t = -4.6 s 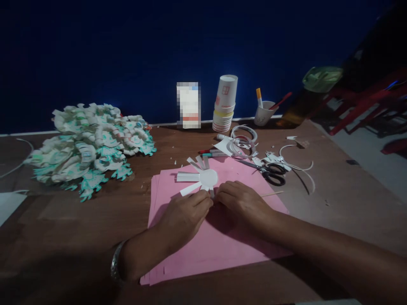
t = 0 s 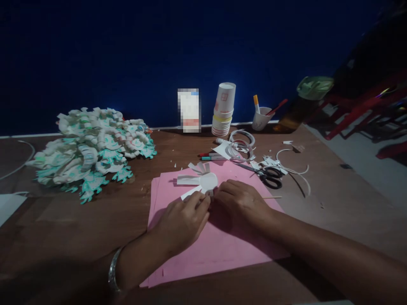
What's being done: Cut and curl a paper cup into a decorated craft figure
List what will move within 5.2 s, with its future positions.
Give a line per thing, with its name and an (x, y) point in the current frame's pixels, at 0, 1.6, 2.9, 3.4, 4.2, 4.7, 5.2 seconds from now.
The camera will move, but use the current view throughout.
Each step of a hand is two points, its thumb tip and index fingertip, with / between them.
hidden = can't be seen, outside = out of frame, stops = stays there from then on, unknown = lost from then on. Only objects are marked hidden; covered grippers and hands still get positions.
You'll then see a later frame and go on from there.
thin wooden skewer: (267, 198) hidden (266, 193) (266, 198) (276, 192) (272, 192) (272, 194)
left hand: (204, 210)/(208, 202) (205, 210)/(205, 206) (206, 207)/(205, 201) (195, 202)/(199, 208) (202, 199)/(202, 199) (190, 216)/(191, 215) (200, 211)/(200, 217)

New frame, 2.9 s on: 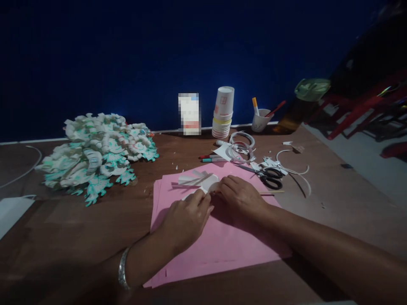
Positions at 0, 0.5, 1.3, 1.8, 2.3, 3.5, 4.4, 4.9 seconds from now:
thin wooden skewer: (266, 194) (267, 198) (277, 192) (272, 192) (273, 194) (266, 193) (267, 196) (270, 204)
left hand: (208, 208)/(207, 203) (197, 203)/(200, 209) (203, 200)/(204, 200) (192, 217)/(192, 216) (202, 212)/(201, 218) (206, 204)/(209, 207) (204, 202)/(207, 208) (208, 205)/(207, 210)
right hand: (213, 206)/(217, 199) (221, 210)/(216, 203) (231, 186)/(229, 184) (221, 195)/(224, 188) (224, 192)/(224, 192) (220, 204)/(216, 206) (218, 203)/(216, 206) (221, 201)/(216, 204)

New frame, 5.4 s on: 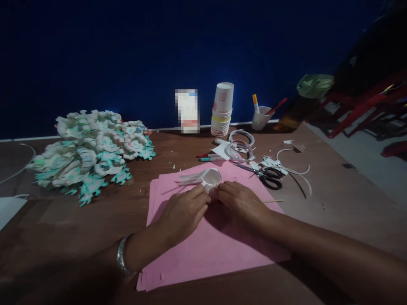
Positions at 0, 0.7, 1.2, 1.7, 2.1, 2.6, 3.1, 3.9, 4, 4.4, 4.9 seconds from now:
thin wooden skewer: (268, 202) (268, 201) (266, 197) (266, 197) (266, 195) (265, 195) (266, 194) (265, 193) (266, 193) (269, 194) (271, 191)
left hand: (205, 202)/(206, 208) (205, 201)/(205, 207) (203, 203)/(204, 206) (202, 200)/(205, 205) (201, 200)/(204, 203) (201, 204)/(202, 207) (203, 206)/(204, 204) (204, 204)/(205, 197) (204, 204)/(205, 198) (202, 203)/(207, 190) (205, 199)/(206, 194)
right hand: (217, 201)/(215, 204) (217, 200)/(214, 202) (216, 198)/(216, 201) (218, 198)/(215, 200) (218, 197)/(215, 200) (219, 200)/(215, 201) (219, 197)/(215, 199) (219, 194)/(217, 196) (219, 195)/(216, 195) (222, 194)/(218, 193) (221, 192)/(218, 192)

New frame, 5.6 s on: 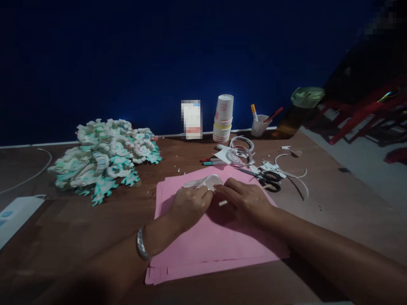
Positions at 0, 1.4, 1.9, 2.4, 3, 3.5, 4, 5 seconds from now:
thin wooden skewer: hidden (265, 191) (265, 197) (268, 202) (270, 200) (265, 197) (267, 200) (270, 206)
left hand: (204, 194)/(205, 200) (215, 207)/(213, 197) (212, 201)/(209, 202) (207, 199)/(209, 204) (210, 199)/(208, 206) (208, 199)/(210, 206) (211, 205)/(212, 205) (206, 202)/(212, 207)
right hand: (225, 199)/(217, 190) (225, 200)/(220, 196) (224, 199)/(216, 193) (224, 201)/(218, 203) stops

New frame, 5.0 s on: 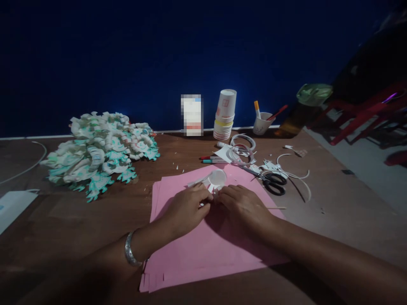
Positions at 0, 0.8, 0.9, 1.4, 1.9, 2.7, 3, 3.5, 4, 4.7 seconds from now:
white paper cup cut into strips: (215, 180) (214, 181) (213, 181) (207, 182) (208, 182) (212, 181) stops
thin wooden skewer: (271, 208) (270, 203) (270, 201) (269, 200) (269, 198) (270, 202) (270, 202) (273, 205) (273, 200) (272, 200)
left hand: (204, 202)/(210, 207) (209, 207)/(211, 202) (209, 209)/(209, 206) (211, 209)/(208, 211) (211, 208)/(208, 216) (211, 205)/(211, 210) (208, 204)/(211, 206) (210, 204)/(213, 207) (209, 206)/(210, 210) (209, 205)/(210, 207)

